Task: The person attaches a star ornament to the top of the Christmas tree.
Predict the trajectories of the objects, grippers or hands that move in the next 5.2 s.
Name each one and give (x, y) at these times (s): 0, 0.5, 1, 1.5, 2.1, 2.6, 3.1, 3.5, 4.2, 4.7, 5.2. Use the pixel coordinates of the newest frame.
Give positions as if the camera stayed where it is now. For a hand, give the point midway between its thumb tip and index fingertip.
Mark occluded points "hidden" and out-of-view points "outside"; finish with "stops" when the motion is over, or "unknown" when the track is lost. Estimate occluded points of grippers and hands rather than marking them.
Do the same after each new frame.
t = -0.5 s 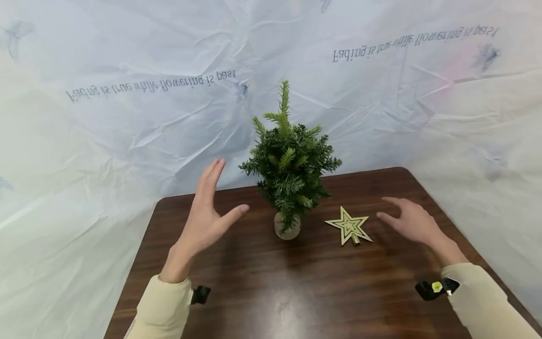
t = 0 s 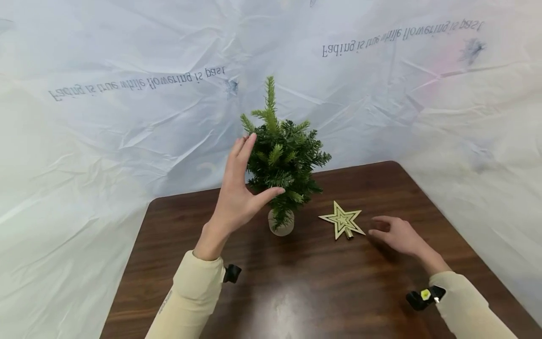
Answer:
gold star tree topper: (342, 220) (342, 220) (343, 219) (343, 219) (345, 217) (344, 212) (347, 202) (348, 191) (355, 167) (356, 139) (356, 110)
right hand: (374, 227) (370, 230) (366, 230) (364, 231) (364, 230) (363, 225) (364, 215) (366, 205) (373, 184) (376, 156) (375, 128)

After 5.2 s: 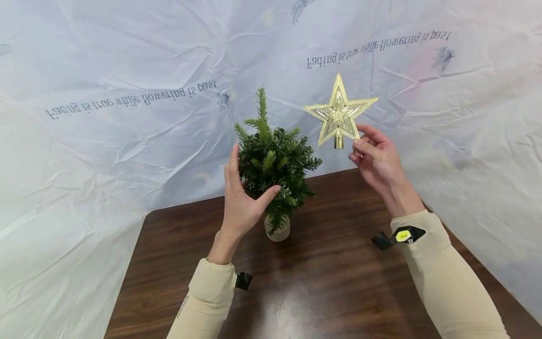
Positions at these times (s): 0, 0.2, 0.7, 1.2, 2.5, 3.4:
gold star tree topper: (338, 116) (331, 92) (301, 57) (272, 43) (253, 57) (257, 66)
right hand: (357, 132) (350, 111) (324, 78) (296, 65) (280, 78) (282, 86)

